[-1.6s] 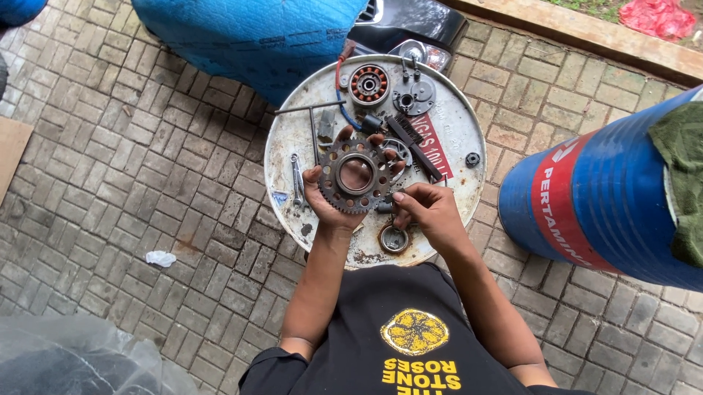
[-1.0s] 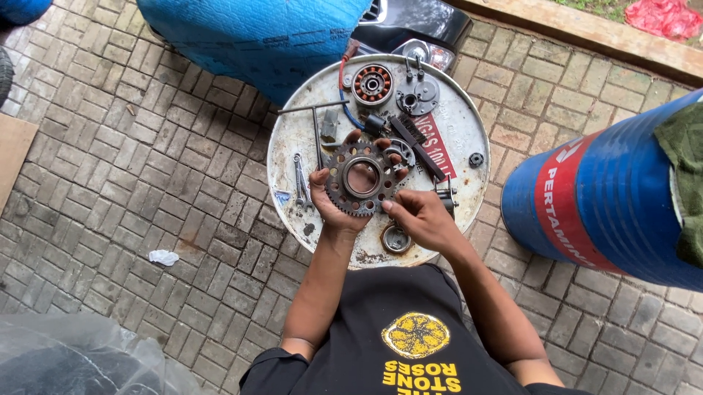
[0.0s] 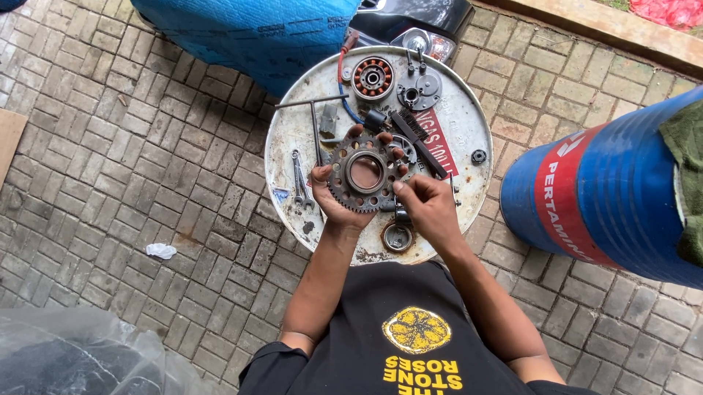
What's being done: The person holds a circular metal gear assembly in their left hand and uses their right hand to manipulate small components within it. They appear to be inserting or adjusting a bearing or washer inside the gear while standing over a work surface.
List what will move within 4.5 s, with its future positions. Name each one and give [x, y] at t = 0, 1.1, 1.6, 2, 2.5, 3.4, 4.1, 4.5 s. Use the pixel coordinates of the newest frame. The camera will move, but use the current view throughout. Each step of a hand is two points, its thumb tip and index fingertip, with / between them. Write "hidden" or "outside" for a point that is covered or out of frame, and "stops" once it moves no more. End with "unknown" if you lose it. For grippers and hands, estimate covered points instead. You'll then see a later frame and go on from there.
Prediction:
left hand: [328, 167]/[358, 127] [332, 182]/[328, 131] [348, 190]/[332, 138] [347, 196]/[329, 148] [348, 197]/[335, 150] [352, 197]/[328, 145] [353, 193]/[328, 143] [351, 188]/[332, 141]
right hand: [394, 185]/[402, 207] [401, 190]/[400, 189] [388, 206]/[390, 201] [384, 203]/[393, 187] [387, 208]/[401, 190] [391, 205]/[392, 206] [391, 197]/[393, 197] [389, 197]/[391, 199]

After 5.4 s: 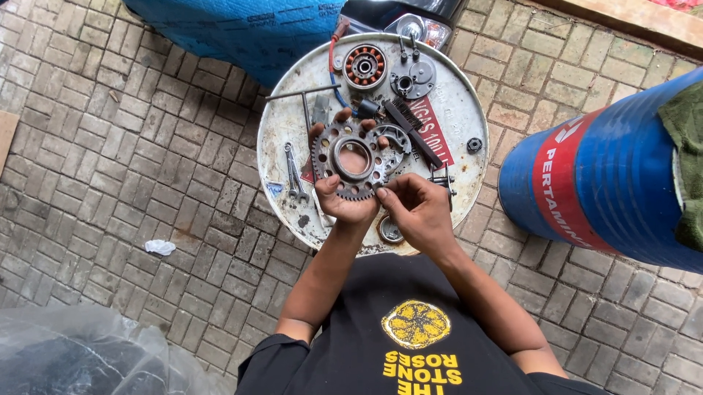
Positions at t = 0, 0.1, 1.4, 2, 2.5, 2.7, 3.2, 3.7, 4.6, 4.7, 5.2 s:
perforated metal gear: [350, 159] [349, 159] [358, 182] [357, 183] [356, 178] [357, 177] [358, 176] [354, 175] [347, 182] [343, 184] [353, 195]
left hand: [335, 176]/[318, 128] [335, 178]/[314, 129] [348, 206]/[324, 155] [354, 210]/[322, 162] [353, 205]/[322, 159] [352, 201]/[321, 153] [350, 201]/[323, 152] [340, 201]/[317, 148] [336, 207]/[308, 156] [334, 209]/[306, 158] [344, 222]/[316, 171]
right hand: [380, 189]/[382, 193] [382, 190]/[384, 195] [388, 195]/[391, 210] [386, 206]/[391, 221] [384, 199]/[389, 213] [384, 201]/[388, 217] [388, 194]/[387, 210] [412, 190]/[408, 202] [387, 212]/[382, 207] [387, 216]/[382, 214] [385, 206]/[394, 206]

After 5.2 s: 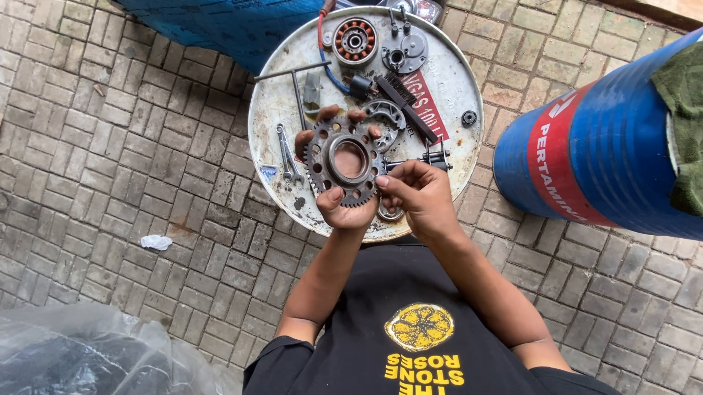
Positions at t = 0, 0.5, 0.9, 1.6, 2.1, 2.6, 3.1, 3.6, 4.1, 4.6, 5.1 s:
perforated metal gear: [346, 161] [338, 166] [312, 155] [297, 157] [276, 136] [274, 135] [282, 130] stops
left hand: [338, 189]/[307, 137] [323, 190]/[298, 141] [291, 175]/[273, 125] [230, 130]/[297, 95] [231, 124]/[264, 85] [239, 125]/[267, 86] [252, 117]/[278, 83] [252, 113]/[281, 81] stops
right hand: [380, 178]/[389, 178] [369, 196]/[384, 193] [357, 193]/[365, 185] [334, 184]/[339, 182] [323, 154]/[331, 146] [315, 155]/[304, 150] [322, 155]/[309, 153] [326, 154]/[313, 150] [329, 153]/[314, 151] [326, 150]/[312, 149] [331, 143]/[316, 142]

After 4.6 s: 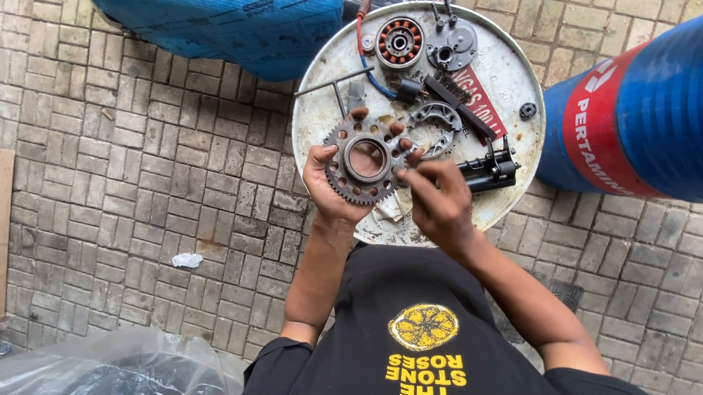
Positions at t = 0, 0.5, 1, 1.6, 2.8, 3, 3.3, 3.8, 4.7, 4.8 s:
perforated metal gear: [365, 160] [364, 160] [361, 162] [367, 170] [371, 167] [376, 162] [380, 168] [378, 159] [377, 161] [384, 167]
left hand: [330, 145]/[363, 107] [328, 146]/[363, 107] [327, 150]/[362, 108] [332, 154]/[371, 115] [332, 160]/[366, 111] [342, 149]/[377, 103] [349, 149]/[386, 114] [347, 146]/[385, 102] [347, 150]/[381, 104] [354, 156]/[386, 109]
right hand: [414, 175]/[397, 175] [419, 167]/[403, 168] [421, 171]/[414, 171] [419, 190]/[420, 186] [406, 164]/[407, 167] [416, 160]/[422, 161] [414, 152]/[422, 158] [413, 165]/[419, 174] [411, 165]/[415, 173] [413, 152]/[416, 158]

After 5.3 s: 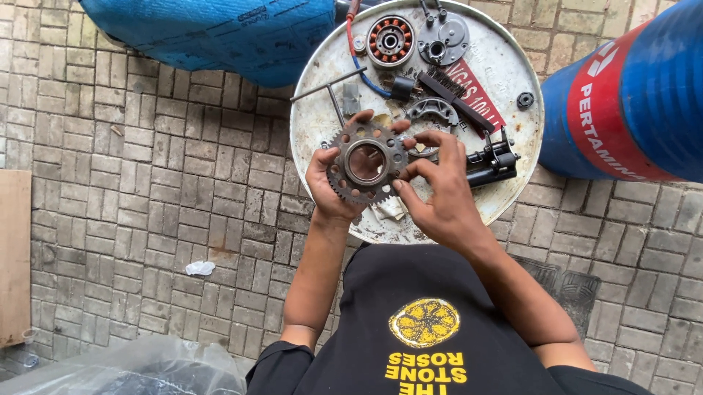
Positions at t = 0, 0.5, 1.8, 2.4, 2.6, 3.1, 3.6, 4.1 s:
perforated metal gear: [366, 162] [368, 169] [383, 190] [383, 190] [386, 176] [363, 165] stops
left hand: [333, 147]/[372, 105] [334, 150]/[374, 113] [354, 170]/[405, 129] [344, 146]/[414, 133] [327, 142]/[386, 143] [345, 186]/[346, 104] [342, 194]/[327, 114] [349, 193]/[330, 119]
right hand: [401, 184]/[406, 189] [404, 180]/[410, 190] [405, 160]/[411, 168] [411, 169]/[414, 171] [423, 158]/[424, 163] [404, 177]/[404, 180] [391, 171]/[392, 179] [391, 151]/[394, 158]

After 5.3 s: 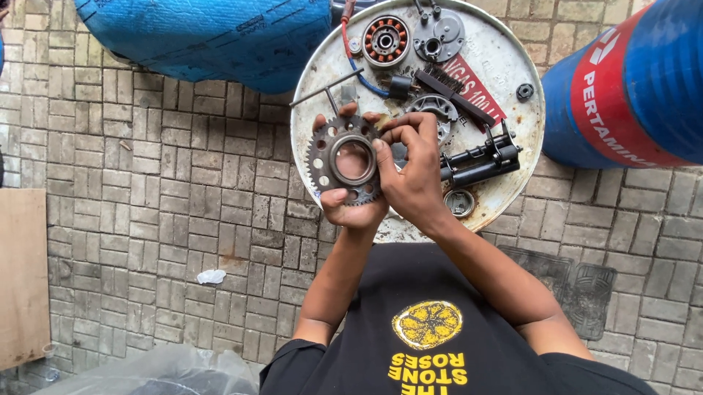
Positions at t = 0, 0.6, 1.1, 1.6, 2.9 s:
perforated metal gear: [350, 160] [335, 156] [344, 161] [359, 161] [345, 151]
left hand: [343, 191]/[315, 119] [318, 183]/[298, 115] [314, 185]/[309, 118] [317, 198]/[309, 126] [319, 171]/[305, 128]
right hand: [379, 140]/[384, 149] [396, 166]/[398, 155] [386, 171]/[382, 161] [400, 168]/[399, 153] [386, 183]/[376, 177]

